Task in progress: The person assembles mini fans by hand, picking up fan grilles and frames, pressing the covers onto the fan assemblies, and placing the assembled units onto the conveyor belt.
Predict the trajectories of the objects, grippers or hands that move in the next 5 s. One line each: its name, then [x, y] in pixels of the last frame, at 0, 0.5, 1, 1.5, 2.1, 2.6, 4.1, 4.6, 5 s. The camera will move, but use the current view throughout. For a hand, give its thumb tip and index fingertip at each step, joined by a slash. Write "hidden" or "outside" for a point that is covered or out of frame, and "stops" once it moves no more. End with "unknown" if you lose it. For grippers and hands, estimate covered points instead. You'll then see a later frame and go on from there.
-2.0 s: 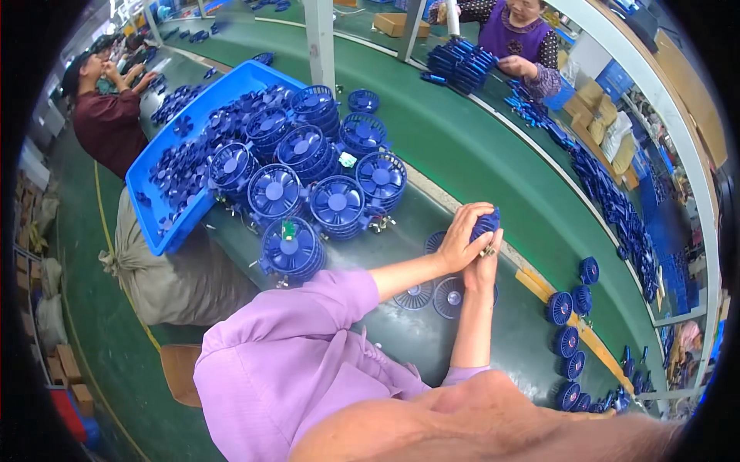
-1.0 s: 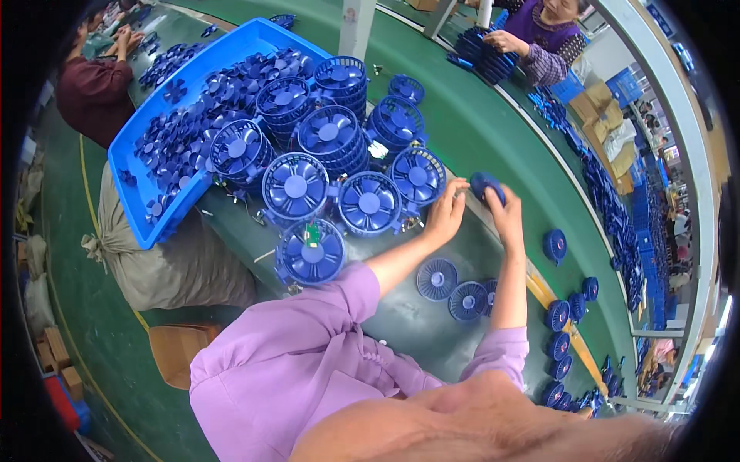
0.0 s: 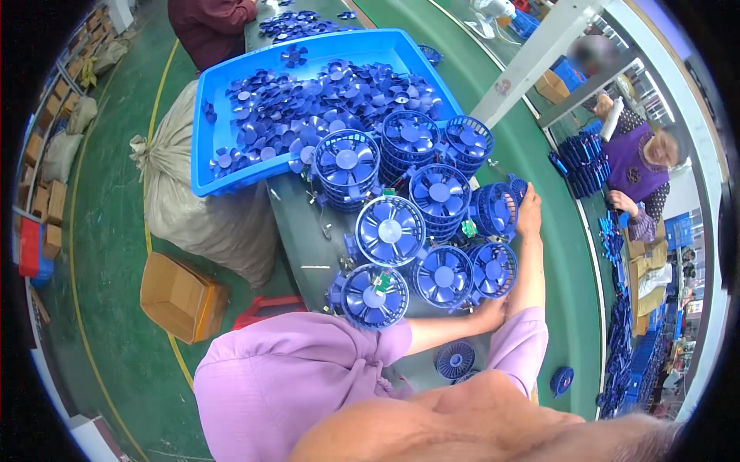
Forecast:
blue mini fan assembly: [517, 192] [527, 310] [528, 364] [539, 362] outside stops
blue mini fan assembly: [493, 269] [493, 269] [493, 269] [493, 269] [493, 269] [495, 278] [520, 347] [545, 357] [536, 376]
round blue fan grille: [520, 191] [530, 302] [523, 345] [525, 331] hidden hidden hidden hidden hidden
round blue fan grille: [456, 359] [456, 359] [456, 359] [456, 359] [456, 359] [483, 358] [515, 336] [538, 343] [529, 360]
left hand: [507, 303]/[513, 281] [517, 284]/[524, 278] [519, 353]/[534, 330] [522, 335]/[529, 318] [517, 329]/[539, 329] [503, 252]/[507, 251] [517, 287]/[525, 304] [532, 321]/[541, 310] [523, 356]/[540, 346]
right hand: [505, 195]/[530, 182] [512, 302]/[541, 285] [535, 342]/[519, 319] [524, 330]/[518, 308] [498, 348]/[526, 339] [487, 348]/[500, 322] [494, 330]/[534, 316] [530, 337]/[544, 320] [542, 347]/[527, 314]

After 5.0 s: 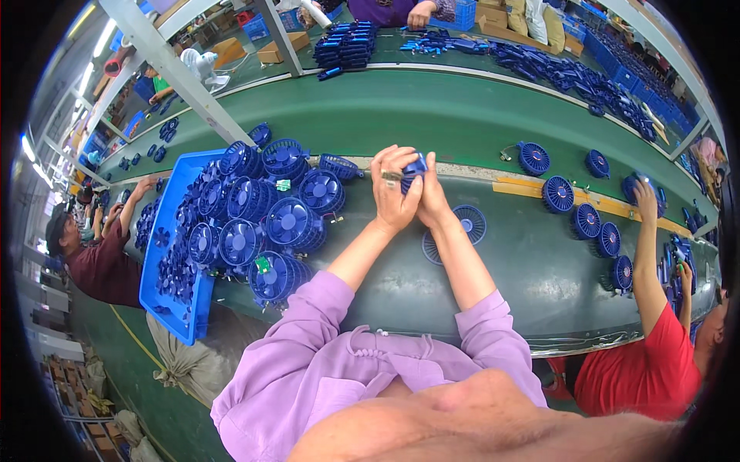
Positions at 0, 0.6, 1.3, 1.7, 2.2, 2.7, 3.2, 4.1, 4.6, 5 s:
blue mini fan assembly: [410, 174] [391, 161] [467, 144] [561, 146] stops
blue mini fan assembly: [339, 166] [339, 166] [339, 166] [351, 171] [385, 136] [433, 161] [435, 157] [449, 134] [478, 139] [478, 139]
blue mini fan assembly: [260, 133] [260, 133] [260, 133] [260, 133] [260, 133] [260, 133] [260, 133] [260, 133] [343, 127] [385, 140]
round blue fan grille: [414, 174] [395, 161] hidden hidden hidden hidden hidden hidden hidden hidden
round blue fan grille: [431, 246] [431, 246] [431, 246] [436, 248] [446, 195] [436, 161] [440, 158] hidden hidden hidden
round blue fan grille: [467, 224] [467, 224] [467, 224] [467, 224] [467, 224] [467, 224] [467, 224] [467, 224] [458, 228] [484, 179]
left hand: [417, 178]/[412, 158] [386, 161]/[392, 150] [393, 143]/[401, 135] [349, 165]/[354, 158] [377, 123]/[372, 113] [407, 133]/[436, 141] [417, 142]/[428, 139] [417, 124]/[406, 117] [335, 128]/[329, 126] [367, 125]/[365, 121]
right hand: [432, 154]/[394, 158] [396, 175]/[399, 147] [459, 141]/[482, 125] [436, 263]/[433, 218] [449, 185]/[456, 184] [423, 175]/[440, 163] [422, 174]/[440, 137] [459, 125]/[479, 111] [451, 253]/[450, 216] [475, 178]/[472, 158]

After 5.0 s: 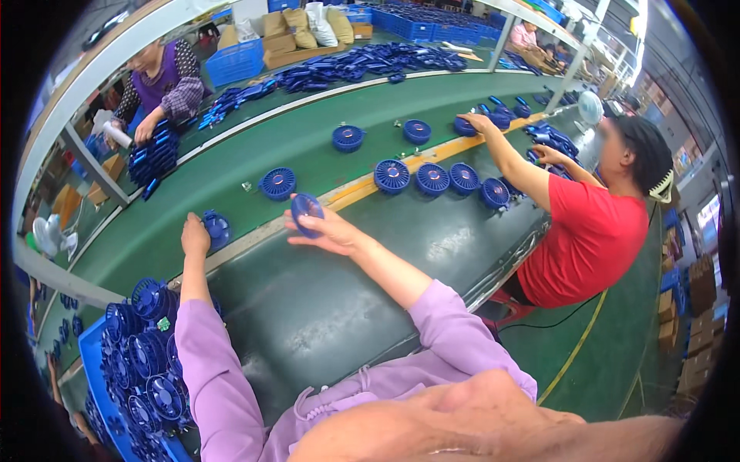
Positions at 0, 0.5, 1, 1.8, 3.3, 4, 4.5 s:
blue mini fan assembly: [214, 231] [295, 223] [277, 271] [254, 342] [292, 171] stops
round blue fan grille: [306, 215] [289, 215] [265, 257] [253, 312] hidden hidden hidden
left hand: [197, 222]/[194, 219] [249, 211]/[260, 207] [223, 240]/[241, 228] [249, 276]/[236, 264] [307, 338]/[308, 328] stops
right hand: [301, 216]/[292, 199] [277, 214]/[281, 186] [252, 269]/[243, 231] [256, 278]/[245, 286] [285, 206]/[286, 199] [278, 209]/[278, 203] [278, 208]/[277, 204]

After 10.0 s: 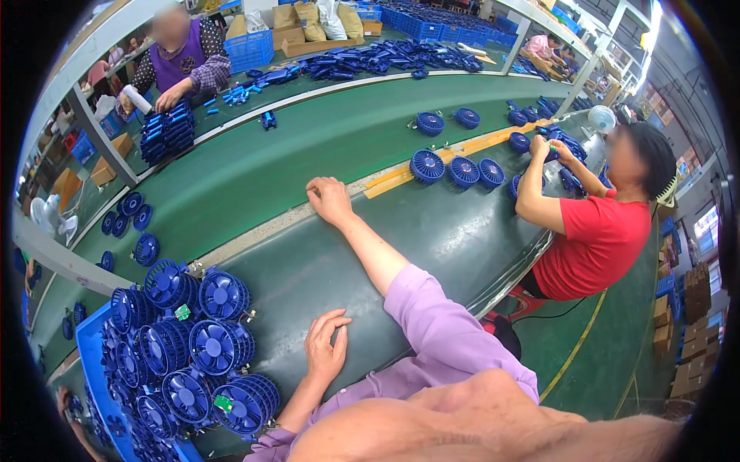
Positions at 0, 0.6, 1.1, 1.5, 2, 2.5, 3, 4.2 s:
blue mini fan assembly: [146, 249] [146, 249] [146, 249] [146, 249] [146, 249] [146, 249] [146, 249] [213, 204]
left hand: [342, 328]/[345, 323] [344, 329]/[347, 322] [345, 329]/[347, 322] [345, 328]/[347, 321] [348, 327]/[349, 320] [355, 321]/[356, 315] [350, 318]/[351, 312] [340, 315]/[345, 308]
right hand: [310, 191]/[310, 188] [312, 190]/[310, 189] [313, 191]/[311, 189] [314, 190]/[313, 185] [317, 191]/[315, 186] [320, 186]/[319, 182] [238, 186]/[227, 173] [215, 200]/[215, 177]

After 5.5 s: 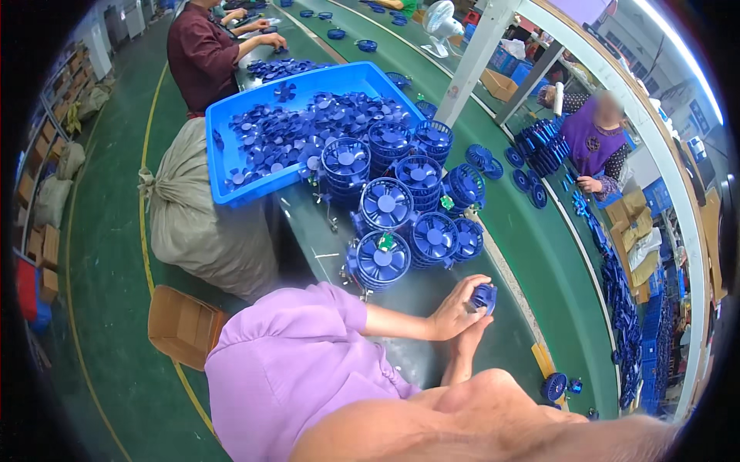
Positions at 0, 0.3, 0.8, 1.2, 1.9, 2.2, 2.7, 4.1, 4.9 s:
blue mini fan assembly: [483, 298] [485, 289] [568, 297] stops
bunch of blue fan grilles: [531, 187] [531, 187] [531, 187] [532, 189] [547, 202] [538, 239] [464, 325] stops
round blue fan grille: [479, 157] [479, 157] [479, 157] [479, 157] [479, 157] [479, 157] [479, 157] [493, 227] [501, 250]
left hand: [480, 310]/[482, 277] [484, 306]/[488, 273] [466, 317]/[477, 307] [461, 323]/[472, 315] [459, 323]/[470, 317] [461, 320]/[473, 313] [463, 310]/[473, 289] [463, 312]/[477, 299] [466, 312]/[478, 301]
right hand: [480, 308]/[482, 290] [492, 297]/[487, 280] [545, 261]/[567, 255] [516, 207]/[541, 194] [536, 215]/[541, 207] [534, 254]/[536, 242] [515, 244]/[511, 239] [485, 237]/[499, 220] [493, 279]/[503, 254]

